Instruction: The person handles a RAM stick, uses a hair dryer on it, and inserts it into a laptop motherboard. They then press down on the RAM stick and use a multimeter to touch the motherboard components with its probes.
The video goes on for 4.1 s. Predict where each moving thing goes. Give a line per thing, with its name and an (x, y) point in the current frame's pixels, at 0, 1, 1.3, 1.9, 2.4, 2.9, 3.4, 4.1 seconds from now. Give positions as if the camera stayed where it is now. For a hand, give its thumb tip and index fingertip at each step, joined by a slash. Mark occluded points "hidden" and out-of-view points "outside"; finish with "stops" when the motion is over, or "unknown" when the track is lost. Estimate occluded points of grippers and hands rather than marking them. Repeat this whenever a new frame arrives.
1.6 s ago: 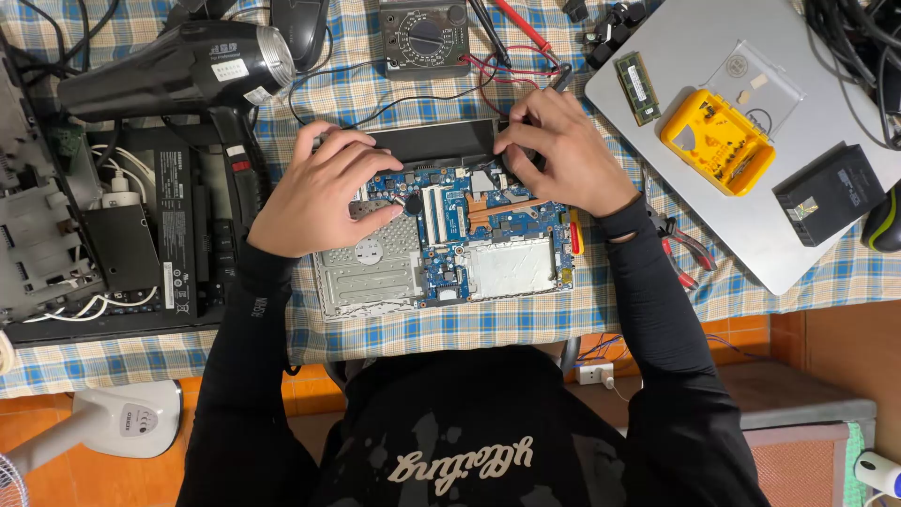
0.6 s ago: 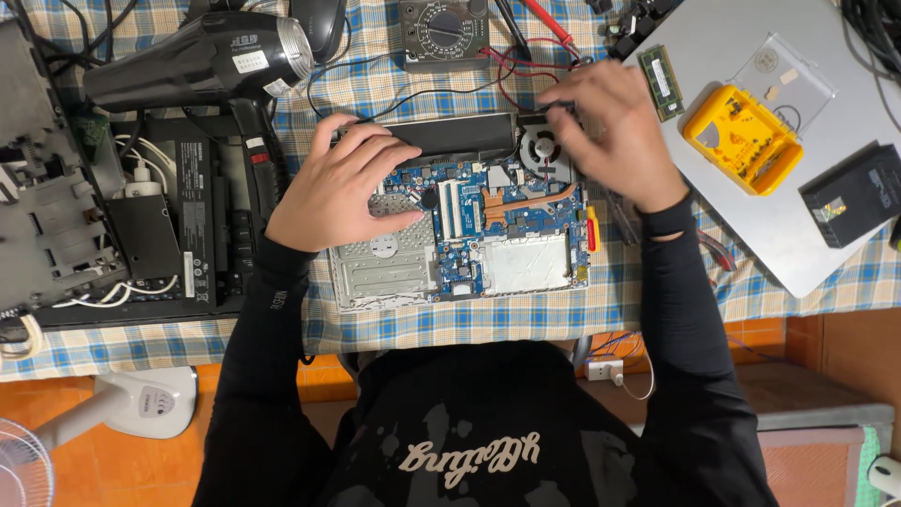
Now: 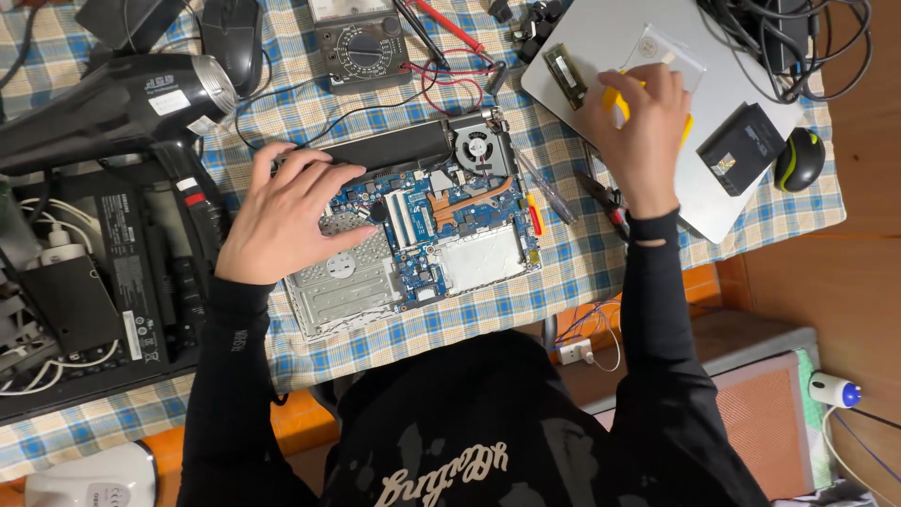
green RAM stick with white label: (566, 75) (498, 103) (496, 92) (507, 89) (469, 128) (418, 183) (418, 190) (423, 199)
left hand: (372, 235)/(356, 173) (379, 190)/(367, 145) (374, 187)/(362, 143) (388, 192)/(386, 147) (397, 201)/(396, 160) (404, 217)/(404, 188) (425, 261)/(385, 156) (420, 247)/(406, 165)
right hand: (603, 99)/(603, 84) (524, 71)/(531, 51) (515, 116)/(503, 68) (508, 116)/(519, 65) (464, 155)/(480, 88) (419, 221)/(419, 139) (430, 231)/(429, 151) (437, 239)/(436, 160)

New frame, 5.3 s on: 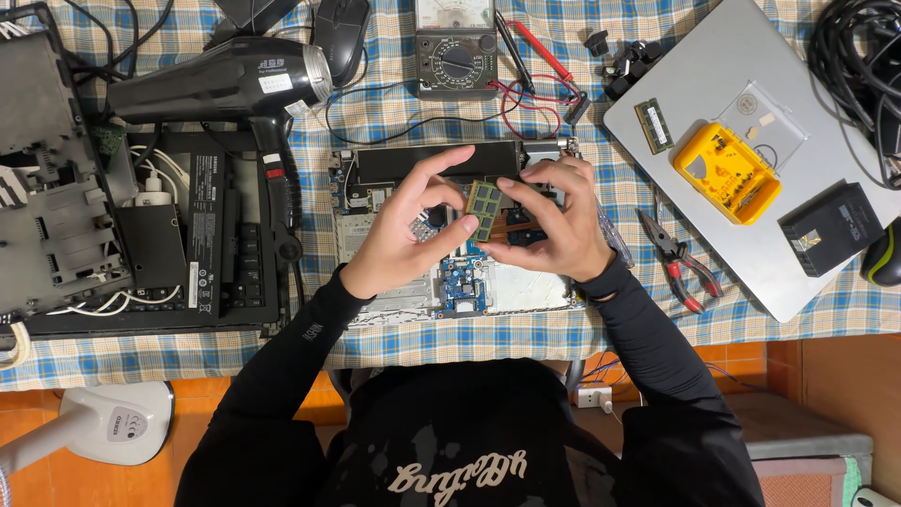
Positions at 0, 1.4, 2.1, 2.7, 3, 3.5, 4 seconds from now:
left hand: (475, 227)/(467, 149) (483, 228)/(488, 193) (473, 215)/(478, 196) (472, 217)/(466, 210) (470, 212)/(470, 208) (462, 201)/(471, 194) (466, 201)/(472, 194)
right hand: (480, 248)/(503, 185) (475, 249)/(497, 186) (474, 253)/(498, 184) (473, 256)/(485, 192) (475, 262)/(487, 187) (507, 208)/(511, 202) (517, 196)/(515, 198)

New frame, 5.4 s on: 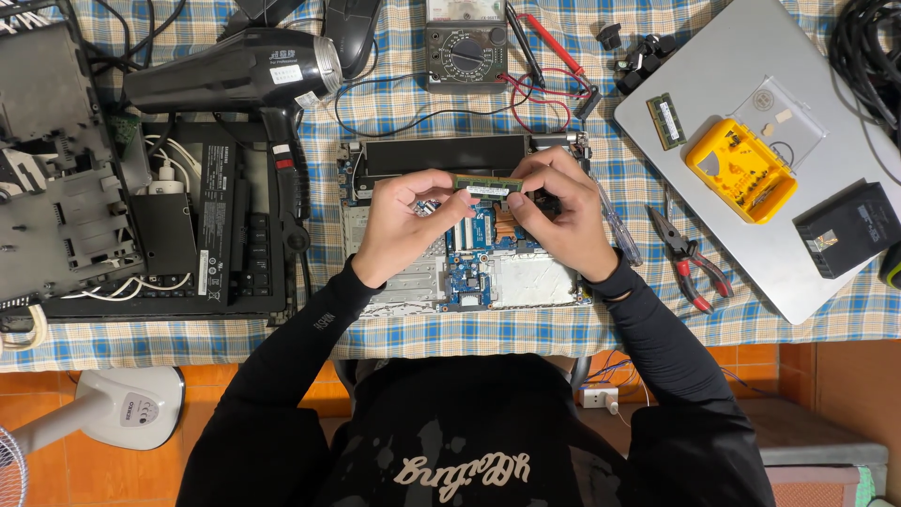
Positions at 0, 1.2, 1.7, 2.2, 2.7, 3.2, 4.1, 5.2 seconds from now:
green RAM stick with white label: (487, 187) (496, 170) (488, 184) (497, 186) (495, 185) (487, 191) (483, 209) (482, 206)
left hand: (467, 200)/(467, 198) (473, 203)/(483, 202) (473, 216)/(475, 222) (477, 220)/(476, 222) (479, 221)/(471, 222) (467, 243)/(468, 150) (459, 249)/(469, 168) (466, 245)/(469, 168)
right hand: (512, 201)/(517, 195) (484, 221)/(519, 140) (486, 229)/(516, 146) (493, 230)/(520, 152) (494, 229)/(526, 149) (499, 231)/(507, 161) (493, 242)/(495, 182) (489, 239)/(491, 179)

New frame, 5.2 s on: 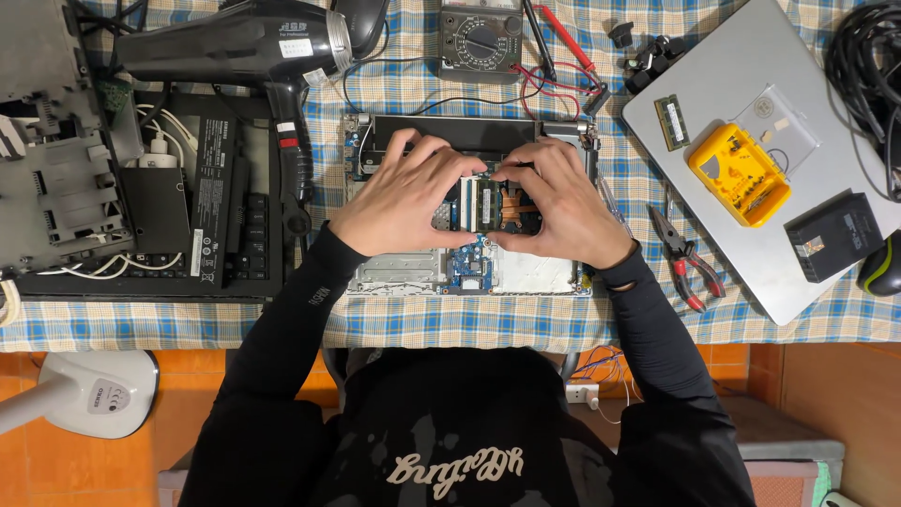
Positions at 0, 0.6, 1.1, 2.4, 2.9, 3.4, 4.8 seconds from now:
green RAM stick with white label: (672, 123) (672, 123) (672, 123) (672, 123) (691, 118) (690, 112) (500, 193)
left hand: (470, 243)/(477, 166) (469, 245)/(478, 170) (471, 246)/(481, 171) (467, 243)/(471, 159) (475, 242)/(477, 147) (488, 227)/(487, 159) (486, 186)/(469, 188)
right hand: (494, 239)/(499, 178) (492, 242)/(496, 180) (491, 243)/(497, 182) (495, 204)/(506, 142) (696, 115)/(718, 107) (685, 117)/(714, 95) (493, 235)/(516, 155)

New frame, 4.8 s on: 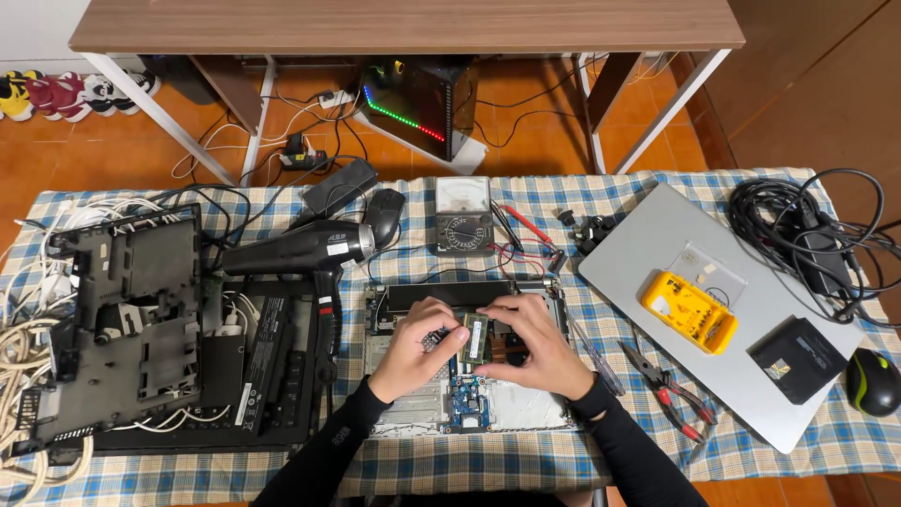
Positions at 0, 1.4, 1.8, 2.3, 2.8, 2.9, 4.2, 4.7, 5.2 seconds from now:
green RAM stick with white label: (476, 339) (481, 324) (491, 316) (487, 314) (488, 317) (488, 317) (484, 324) stops
left hand: (466, 335)/(455, 339) (471, 355)/(473, 318) (479, 347)/(476, 318) (478, 346)/(474, 308) (480, 352)/(475, 315) (479, 352)/(474, 314) (462, 332)/(462, 315) (481, 369)/(474, 302) (467, 324)/(465, 304)
right hand: (478, 375)/(485, 310) (486, 358)/(501, 298) (491, 351)/(509, 294) (488, 350)/(509, 292) (488, 355)/(508, 295) (488, 354)/(508, 297) (487, 356)/(504, 299) (488, 361)/(497, 300) (498, 345)/(499, 316)

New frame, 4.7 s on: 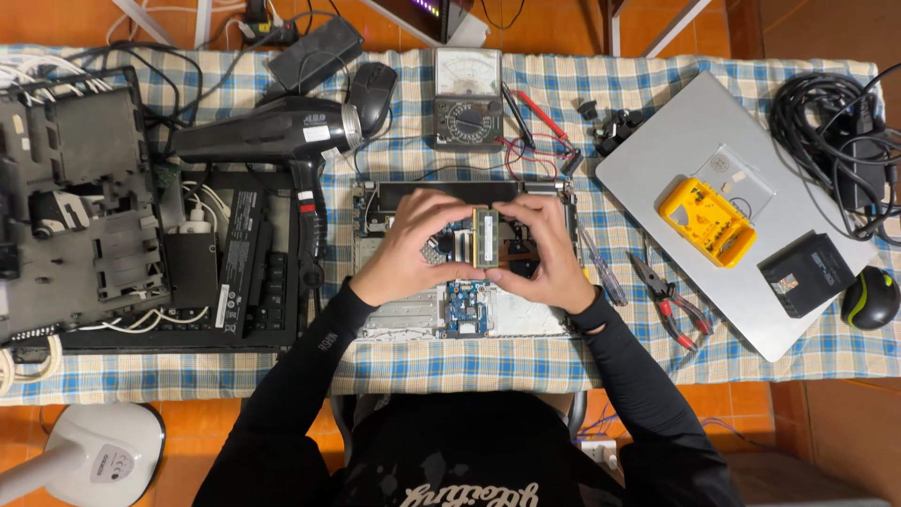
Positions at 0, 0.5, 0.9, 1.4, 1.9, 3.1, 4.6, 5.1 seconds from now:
green RAM stick with white label: (486, 238) (485, 234) (496, 229) (486, 219) (479, 231) (477, 235) (487, 237) (487, 237)
left hand: (480, 283)/(477, 211) (467, 235)/(466, 213) (473, 249)/(462, 235) (460, 223)/(455, 215) (481, 261)/(474, 200) (484, 270)/(477, 201) (479, 276)/(485, 205) (479, 277)/(483, 204)
right hand: (488, 275)/(502, 209) (500, 259)/(504, 228) (518, 231)/(521, 227) (507, 238)/(510, 231) (487, 262)/(494, 232) (482, 270)/(489, 235) (478, 273)/(495, 206) (478, 273)/(495, 206)

